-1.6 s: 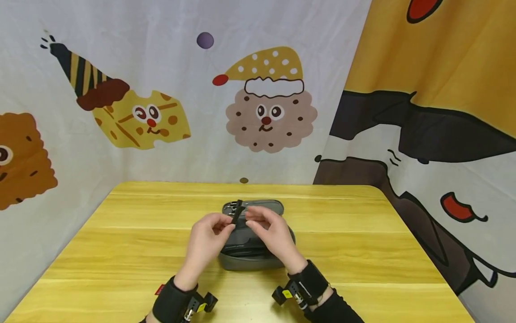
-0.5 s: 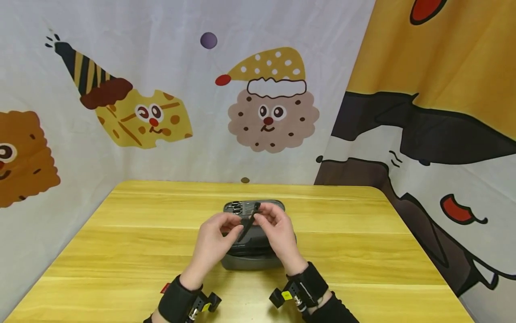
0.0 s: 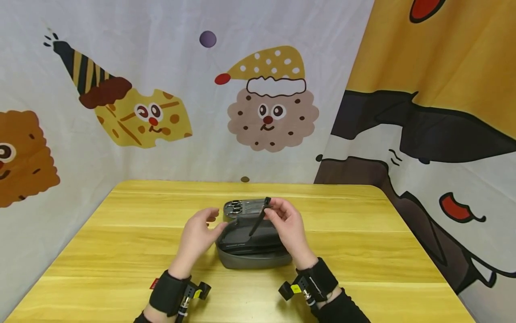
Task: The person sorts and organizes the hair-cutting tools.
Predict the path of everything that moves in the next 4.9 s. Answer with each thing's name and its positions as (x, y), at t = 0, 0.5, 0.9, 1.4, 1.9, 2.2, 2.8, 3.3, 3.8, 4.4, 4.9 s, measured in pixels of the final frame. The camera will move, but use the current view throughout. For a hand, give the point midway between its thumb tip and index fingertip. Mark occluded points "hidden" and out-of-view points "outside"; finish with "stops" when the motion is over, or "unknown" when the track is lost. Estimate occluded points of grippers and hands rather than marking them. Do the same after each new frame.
black hair clip: (260, 217) (267, 217) (265, 215) (256, 210) (250, 216) (247, 221) (244, 230) (252, 232) stops
left hand: (223, 218) (222, 229) (223, 235) (222, 236) (222, 236) (222, 237) (222, 237) (222, 237) (222, 237) (219, 223) (222, 211)
right hand: (267, 208) (272, 207) (268, 206) (257, 211) (254, 219) (251, 222) (248, 226) (249, 221) (267, 208) (282, 205) (287, 206)

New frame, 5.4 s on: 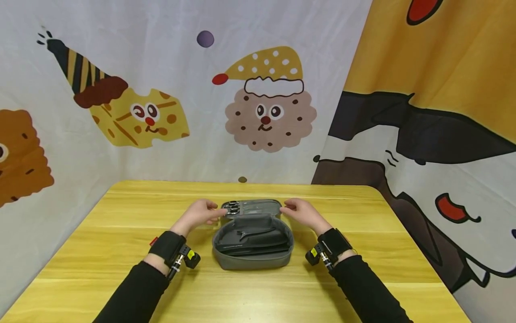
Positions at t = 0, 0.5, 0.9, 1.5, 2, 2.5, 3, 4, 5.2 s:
gray zippered tool case: (252, 240) (253, 240) (253, 240) (252, 237) (253, 233) (253, 229) (253, 230) (253, 232) (253, 237)
right hand: (284, 206) (280, 211) (280, 210) (280, 211) (281, 205) (283, 201) (286, 204) (287, 210) (288, 217)

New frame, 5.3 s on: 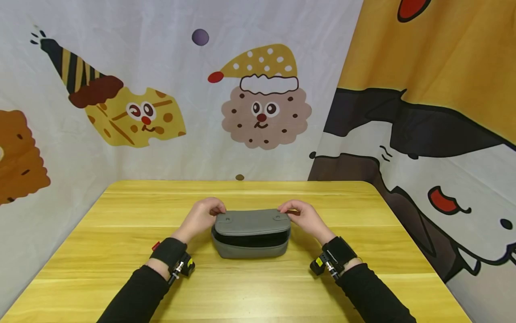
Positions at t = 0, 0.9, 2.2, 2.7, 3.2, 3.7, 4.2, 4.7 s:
left hand: (223, 215) (223, 219) (236, 237) (234, 237) (234, 230) (233, 222) (233, 218) (232, 213)
right hand: (284, 214) (284, 222) (282, 214) (281, 217) (282, 218) (282, 224) (281, 225) (281, 229)

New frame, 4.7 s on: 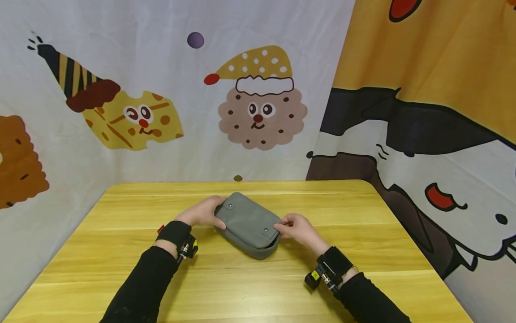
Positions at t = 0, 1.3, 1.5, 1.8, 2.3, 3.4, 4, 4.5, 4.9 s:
left hand: (230, 214) (225, 205) (225, 205) (225, 205) (224, 205) (224, 205) (224, 205) (224, 205) (231, 214)
right hand: (279, 229) (263, 241) (265, 241) (271, 230) (267, 234) (274, 229) stops

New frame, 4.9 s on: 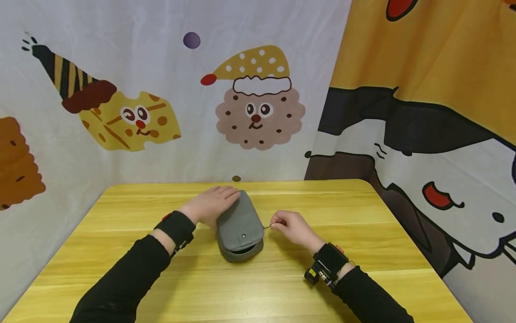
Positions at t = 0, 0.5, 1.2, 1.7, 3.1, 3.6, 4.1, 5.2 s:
left hand: (229, 214) (235, 219) (237, 222) (238, 220) (237, 221) (237, 221) (237, 220) (229, 213)

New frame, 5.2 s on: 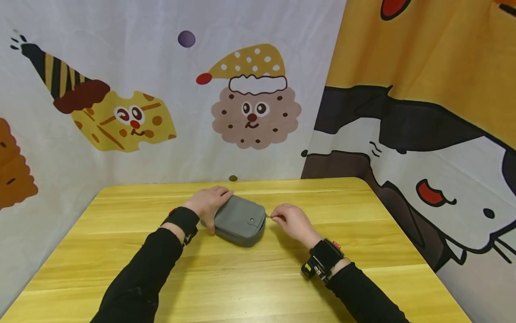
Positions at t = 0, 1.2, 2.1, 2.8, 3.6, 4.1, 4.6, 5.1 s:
right hand: (273, 219) (272, 226) (268, 232) (262, 236) (255, 232) (243, 234) (235, 235) (239, 230)

